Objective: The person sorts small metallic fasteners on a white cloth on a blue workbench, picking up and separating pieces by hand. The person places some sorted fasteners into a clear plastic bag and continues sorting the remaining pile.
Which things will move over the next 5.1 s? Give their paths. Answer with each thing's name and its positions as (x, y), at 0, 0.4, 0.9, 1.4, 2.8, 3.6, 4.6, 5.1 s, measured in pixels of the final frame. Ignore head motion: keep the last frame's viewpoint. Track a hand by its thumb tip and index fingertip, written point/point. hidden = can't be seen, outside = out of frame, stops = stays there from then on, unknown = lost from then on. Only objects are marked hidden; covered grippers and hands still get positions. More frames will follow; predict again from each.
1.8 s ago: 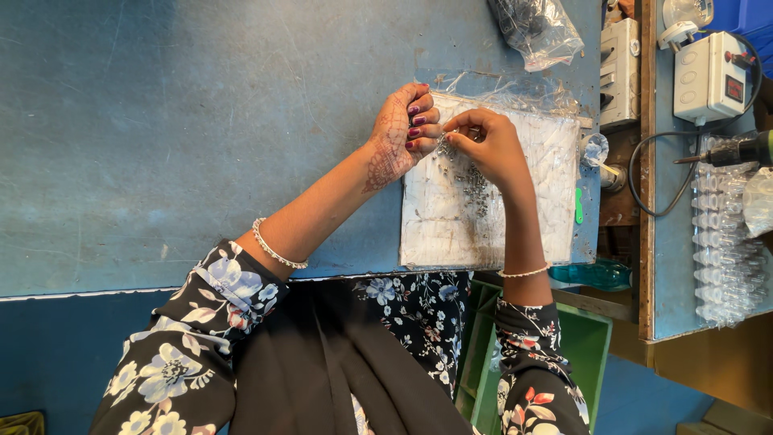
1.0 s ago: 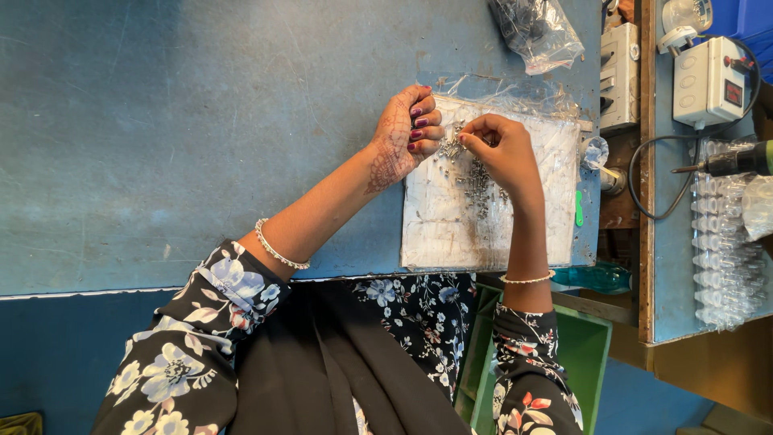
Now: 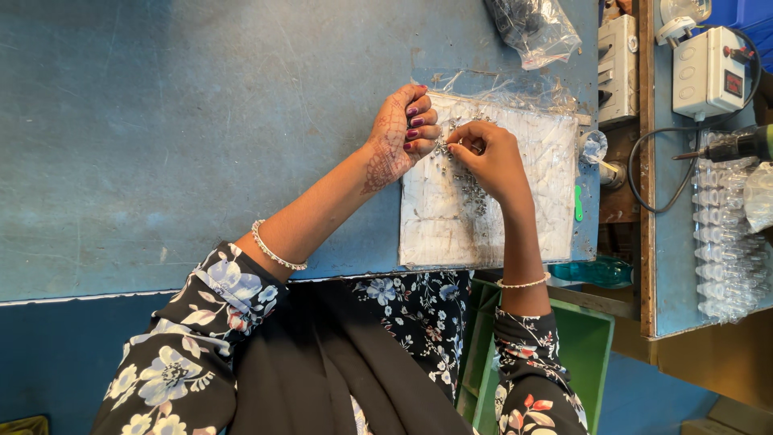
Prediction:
left hand: (423, 87)/(405, 113) (422, 85)/(402, 113) (417, 81)/(402, 109) (414, 88)/(444, 95) (403, 74)/(403, 89) (404, 81)/(401, 95) stops
right hand: (452, 149)/(452, 142) (456, 138)/(456, 138) (448, 131)/(449, 128) (465, 113)/(470, 110) (486, 124)/(483, 116) (449, 159)/(451, 154) (439, 150)/(442, 145) (495, 142)/(489, 139)

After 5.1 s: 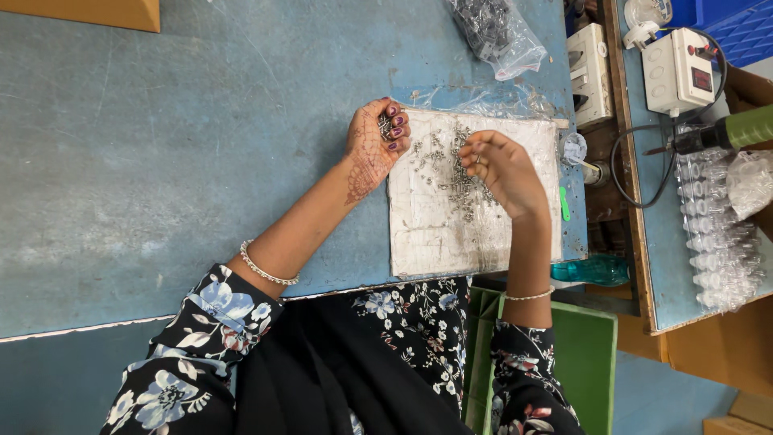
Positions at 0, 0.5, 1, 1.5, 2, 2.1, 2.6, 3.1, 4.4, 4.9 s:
right hand: (476, 149)/(469, 147) (435, 162)/(436, 162) (460, 150)/(453, 148) (438, 148)/(439, 148) (449, 184)/(445, 179) (445, 188)/(444, 182) (467, 154)/(463, 151) (447, 146)/(449, 148) (475, 182)/(466, 180) (455, 184)/(458, 180)

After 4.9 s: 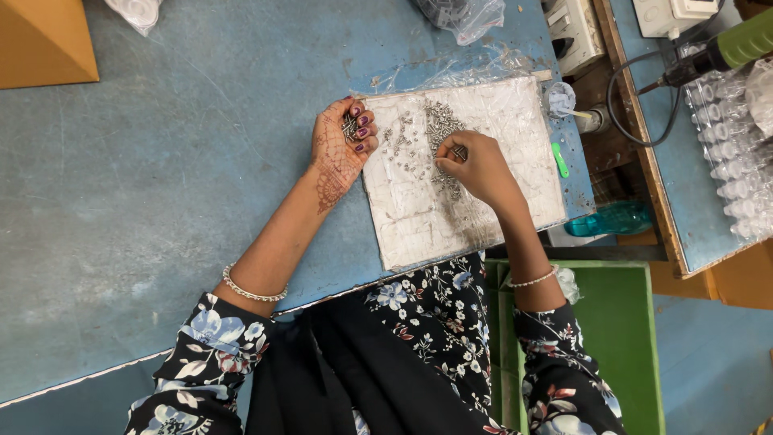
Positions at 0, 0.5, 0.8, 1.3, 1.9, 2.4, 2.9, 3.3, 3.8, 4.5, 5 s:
handful of small metal screws: (350, 127) (349, 126) (351, 127) (365, 132) (371, 147) (358, 136) (362, 138) (363, 137) (364, 133) stops
left hand: (350, 97)/(350, 114) (349, 95)/(350, 111) (352, 97)/(352, 113) (363, 102)/(375, 111) (374, 123)/(388, 125) (360, 97)/(352, 126) (366, 97)/(353, 125) stops
right hand: (439, 163)/(442, 158) (453, 157)/(452, 158) (440, 175)/(446, 172) (434, 169)/(438, 168) (393, 147)/(382, 133) (477, 134)/(479, 128) (453, 119)/(450, 121) (449, 131)/(448, 132) (444, 123)/(440, 123) (435, 134)/(437, 131) (463, 114)/(460, 112)

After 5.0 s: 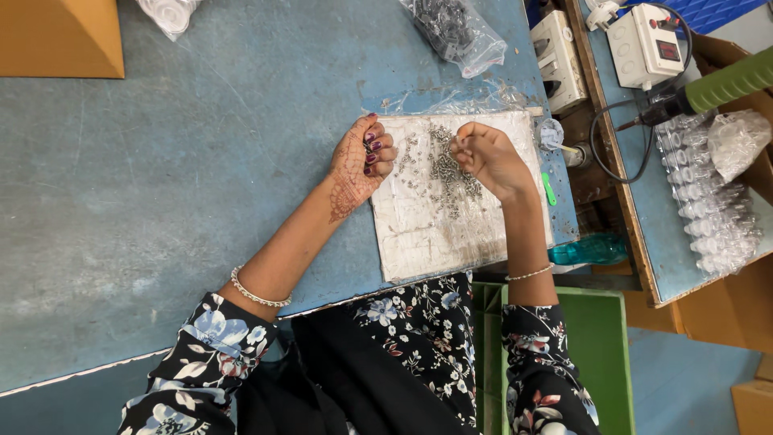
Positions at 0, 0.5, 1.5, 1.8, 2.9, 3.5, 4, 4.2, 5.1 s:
right hand: (463, 140)/(459, 139) (436, 164)/(433, 158) (438, 160)/(446, 156) (435, 158)/(440, 152) (456, 124)/(451, 122) (429, 126)/(446, 133) (442, 124)/(440, 127) (438, 134)/(438, 132) (468, 146)/(456, 147)

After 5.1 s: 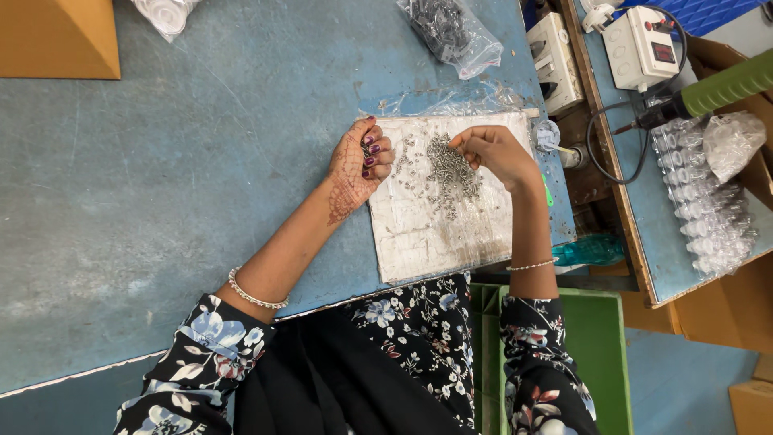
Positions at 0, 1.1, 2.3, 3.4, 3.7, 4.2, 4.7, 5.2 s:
handful of small metal screws: (367, 152) (381, 155) (363, 156) (333, 156) (337, 158) (348, 160) (352, 162) (356, 162)
left hand: (375, 117)/(362, 142) (384, 130)/(408, 134) (366, 128)/(364, 141) (344, 130)/(337, 143) (347, 133)/(342, 145) (359, 135)/(354, 150) (363, 135)/(358, 150) (366, 133)/(363, 148)
right hand: (465, 146)/(453, 147) (458, 138)/(456, 140) (449, 192)/(448, 186) (468, 186)/(459, 185) (496, 185)/(486, 181) (483, 189)/(479, 185) (462, 192)/(463, 188) (487, 182)/(484, 183)

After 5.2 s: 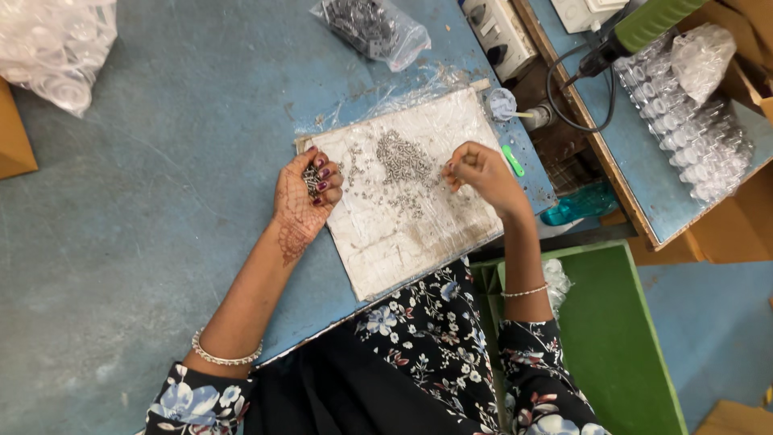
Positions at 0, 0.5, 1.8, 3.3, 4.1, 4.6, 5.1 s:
handful of small metal screws: (313, 180) (318, 180) (326, 175) (341, 179) (332, 180) stops
left hand: (315, 148)/(315, 165) (319, 148)/(320, 166) (326, 144)/(327, 161) (341, 147)/(343, 163) (332, 142)/(325, 171) stops
right hand: (453, 166)/(451, 168) (442, 186)/(440, 179) (446, 177)/(443, 181) (421, 134)/(411, 130) (427, 165)/(428, 164) (440, 148)/(437, 149) (429, 150)/(432, 148)

